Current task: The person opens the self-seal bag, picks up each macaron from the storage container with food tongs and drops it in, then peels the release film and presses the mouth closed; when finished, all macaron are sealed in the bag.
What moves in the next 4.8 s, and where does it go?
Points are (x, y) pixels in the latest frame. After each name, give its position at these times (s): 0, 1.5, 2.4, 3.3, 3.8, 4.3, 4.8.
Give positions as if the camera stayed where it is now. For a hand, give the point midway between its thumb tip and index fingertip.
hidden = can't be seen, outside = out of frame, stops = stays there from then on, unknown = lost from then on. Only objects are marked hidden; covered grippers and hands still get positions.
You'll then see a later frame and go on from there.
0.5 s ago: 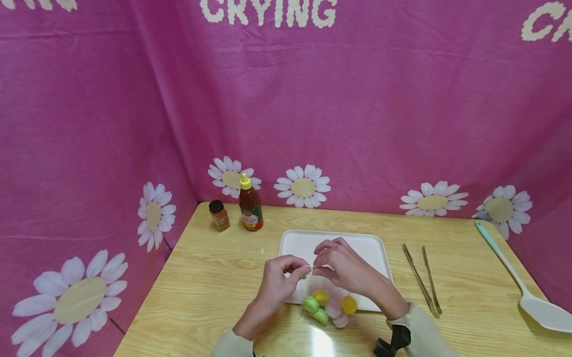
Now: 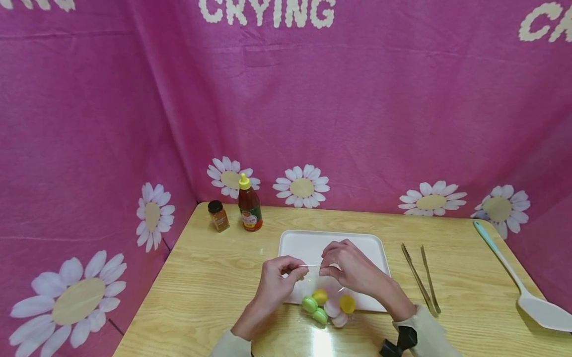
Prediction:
clear plastic bag of macarons: (326, 297) (325, 298) (324, 297) (313, 294) (255, 308) (214, 318) (219, 292)
left hand: (311, 264) (308, 264) (305, 263) (286, 270) (230, 275) (194, 279) (210, 254)
right hand: (323, 269) (338, 270) (343, 268) (342, 270) (290, 287) (246, 289) (252, 264)

